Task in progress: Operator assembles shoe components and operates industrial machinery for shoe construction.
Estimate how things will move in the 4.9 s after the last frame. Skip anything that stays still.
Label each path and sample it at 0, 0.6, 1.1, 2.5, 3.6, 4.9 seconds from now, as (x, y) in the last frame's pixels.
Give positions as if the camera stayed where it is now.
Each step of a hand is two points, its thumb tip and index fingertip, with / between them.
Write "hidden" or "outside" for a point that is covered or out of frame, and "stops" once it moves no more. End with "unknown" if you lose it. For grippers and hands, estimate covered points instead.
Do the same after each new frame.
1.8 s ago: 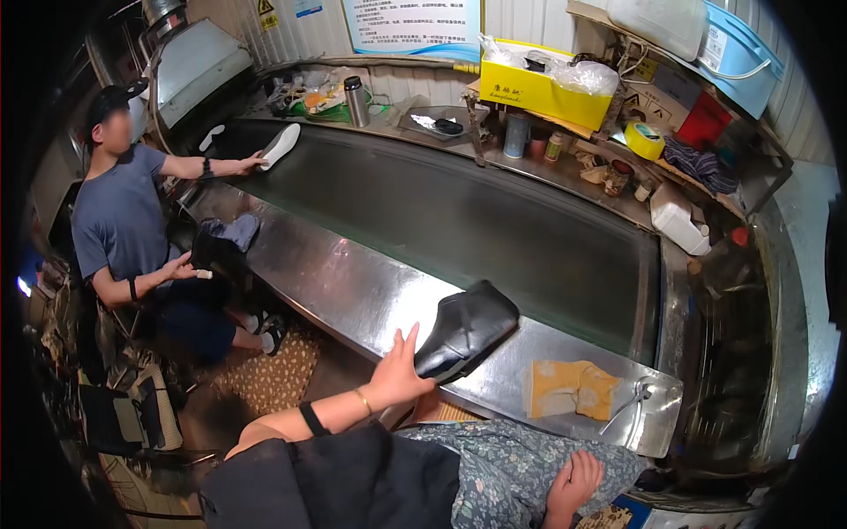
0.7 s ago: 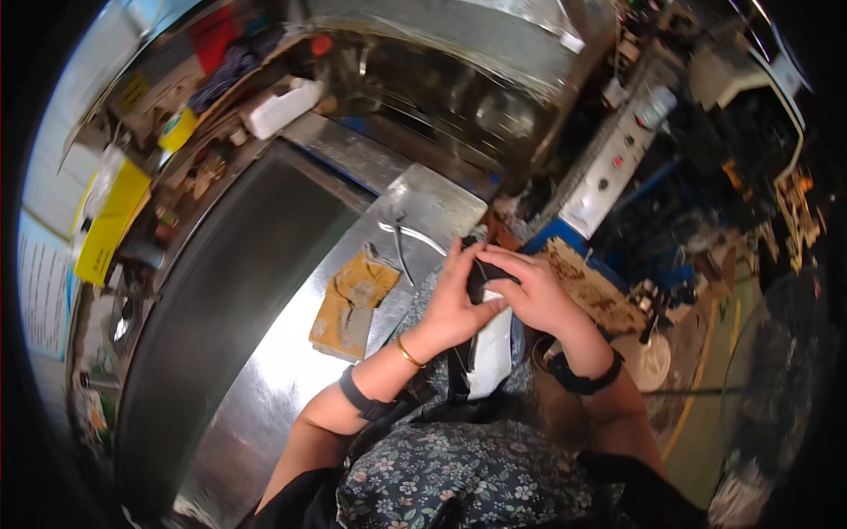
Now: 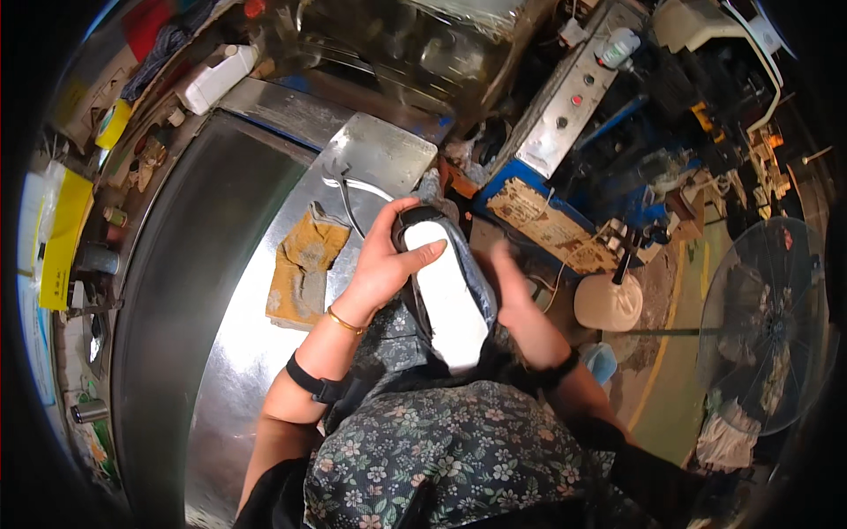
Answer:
black leather ankle boot on a last: (445, 288) (454, 276) (417, 273) (430, 285) (507, 326) (379, 70)
left hand: (442, 246)/(424, 203) (455, 230)/(440, 188) (407, 218)/(384, 221) (438, 225)/(432, 201) (475, 335)/(501, 278) (366, 247)/(347, 215)
right hand: (483, 249)/(456, 257) (467, 263)/(472, 239) (424, 280)/(435, 253) (464, 199)/(438, 187) (571, 274)/(533, 251) (373, 283)/(367, 274)

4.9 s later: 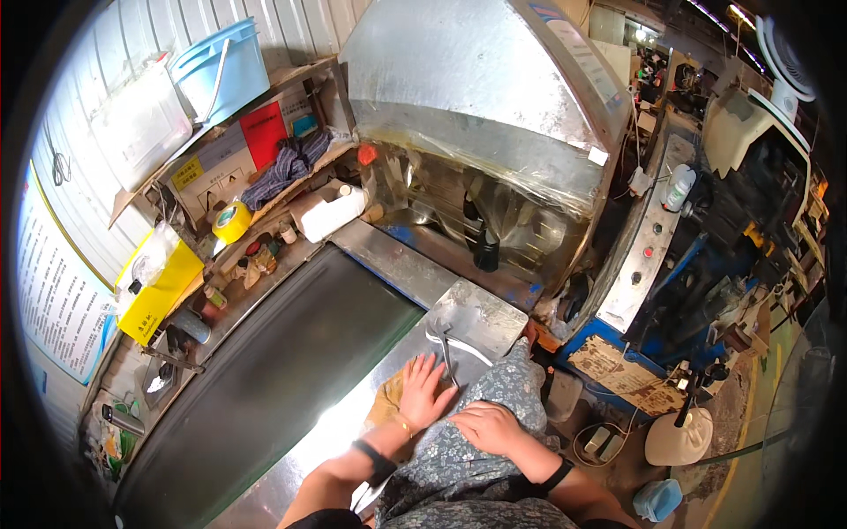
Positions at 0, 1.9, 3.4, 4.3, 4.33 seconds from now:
left hand: (459, 399)/(445, 369) (481, 448)/(462, 409) (369, 471)/(335, 456) (534, 445)/(543, 427) (533, 445)/(541, 428)
right hand: (461, 429)/(457, 422) (471, 426)/(464, 423) (507, 394)/(498, 391) (469, 412)/(468, 395) (469, 411)/(467, 395)

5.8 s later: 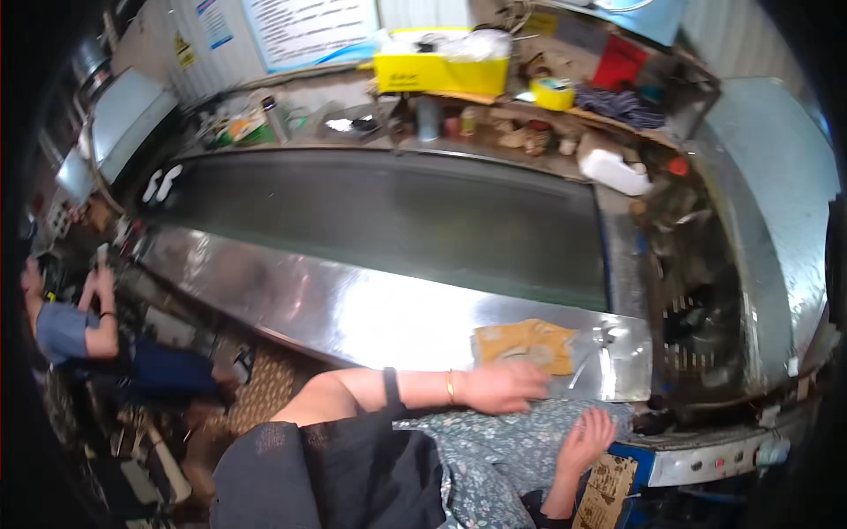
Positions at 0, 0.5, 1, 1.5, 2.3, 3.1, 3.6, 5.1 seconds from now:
black leather ankle boot on a last: hidden (255, 273) (331, 300) (441, 343) (581, 462) (574, 468) (572, 457) (559, 417)
left hand: (520, 414)/(539, 401) (328, 255)/(317, 234) (371, 323)/(373, 310) (420, 374)/(415, 319) (606, 456)/(636, 421) (603, 457)/(642, 421) (611, 443)/(642, 410) (596, 375)/(592, 324)
right hand: (579, 424)/(584, 416) (586, 426)/(588, 419) (587, 422)/(589, 416) (572, 401)/(593, 377) (611, 449)/(634, 430) (623, 451)/(639, 438) (629, 455)/(626, 448) (616, 392)/(621, 384)

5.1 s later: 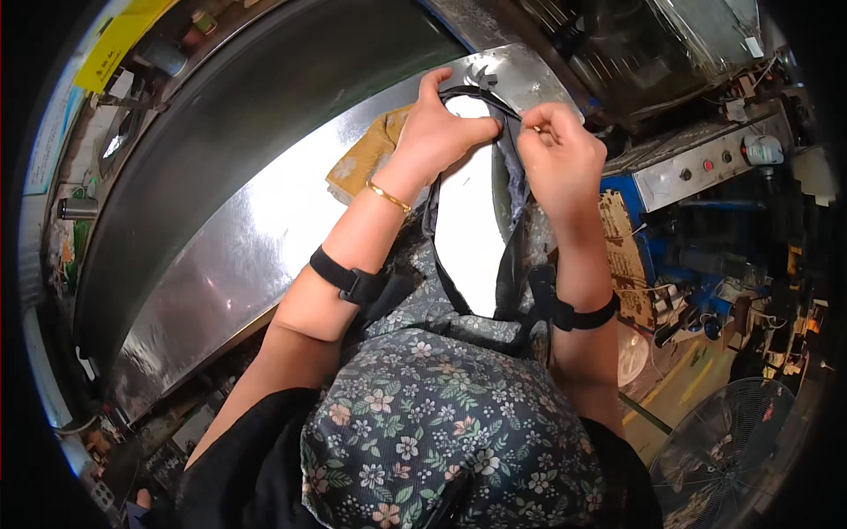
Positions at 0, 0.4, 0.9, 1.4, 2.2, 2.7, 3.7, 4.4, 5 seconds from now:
black leather ankle boot on a last: (474, 209) (473, 208) (532, 246) (531, 244) (517, 228) (520, 237) (535, 236) (542, 246) (543, 251)
left hand: (490, 126)/(443, 75) (487, 130)/(452, 87) (551, 189)/(544, 126) (564, 204)/(554, 146) (521, 188)/(495, 174) (484, 219)/(494, 185) (566, 156)/(576, 141) (605, 196)/(605, 165) (558, 217)/(577, 153)
right hand: (530, 131)/(530, 117) (519, 136)/(525, 113) (582, 216)/(569, 200) (556, 230)/(567, 209) (528, 235)/(560, 207) (520, 258)/(564, 225) (569, 237)/(564, 210) (602, 189)/(604, 158) (595, 226)/(601, 158)

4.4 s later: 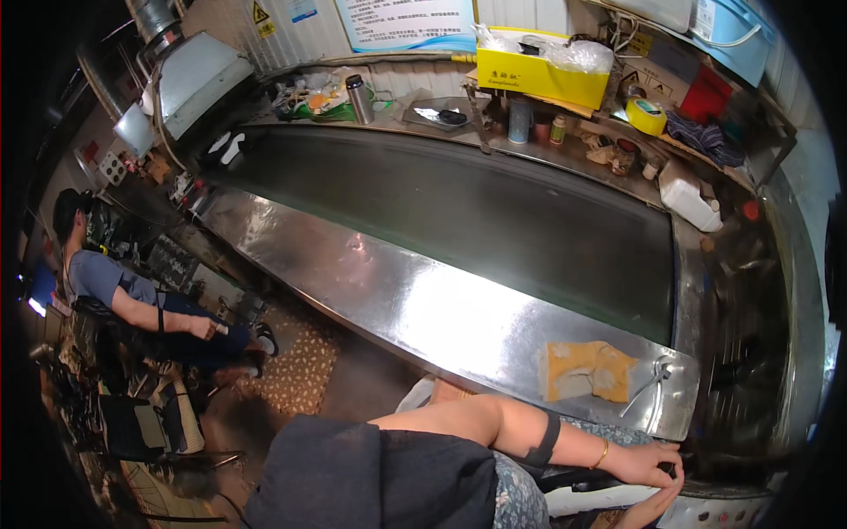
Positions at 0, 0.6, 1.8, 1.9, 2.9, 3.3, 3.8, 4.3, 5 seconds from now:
black leather ankle boot on a last: (602, 489) (613, 489) (612, 487) (610, 488) outside (689, 423) (734, 375) (726, 405) (694, 418)
left hand: (660, 486)/(675, 470) (637, 478)/(671, 454) (606, 493)/(637, 448) (600, 494)/(634, 450) (596, 495)/(625, 485) (581, 389)/(599, 375) (559, 395)/(579, 383) (562, 393)/(580, 382) (652, 420)/(690, 374)
right hand: (662, 482)/(678, 467) (647, 495)/(678, 464) (644, 466)/(674, 473) (644, 466)/(673, 471) outside (700, 464)/(703, 447) (723, 372)/(738, 380) (739, 406)/(732, 407) (725, 473)/(715, 450)

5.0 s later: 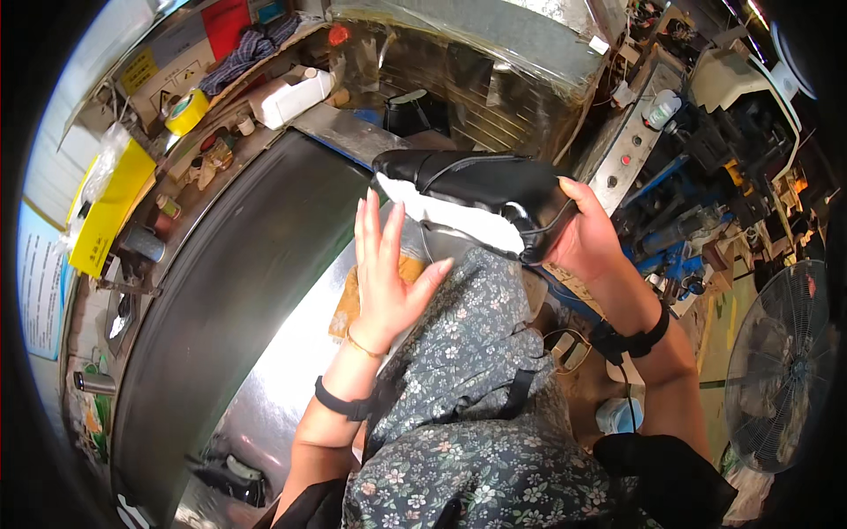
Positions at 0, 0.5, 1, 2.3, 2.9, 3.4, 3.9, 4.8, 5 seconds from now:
black leather ankle boot on a last: (474, 201) (487, 187) (412, 318) (471, 300) (480, 142) (474, 143) (464, 145) (454, 130) (450, 120)
glossy black lace-up shoe on a last: (232, 479) (232, 479) (232, 479) (232, 479) (219, 465) (271, 354) (512, 350) (500, 292) (495, 274)
left hand: (440, 264)/(402, 207) (367, 354)/(353, 329) (329, 266)/(380, 254) (411, 292)/(405, 275) (245, 445)/(225, 442) (318, 390)/(319, 363) (508, 266)/(522, 277) (511, 315)/(505, 272) (501, 297)/(498, 252)
right hand: (566, 179)/(527, 186) (518, 207)/(516, 186) (480, 398)/(486, 331) (549, 303)/(523, 295) (471, 140)/(475, 137) (475, 278)/(468, 270) (517, 315)/(519, 291) (446, 141)/(467, 134) (451, 157)/(450, 157)

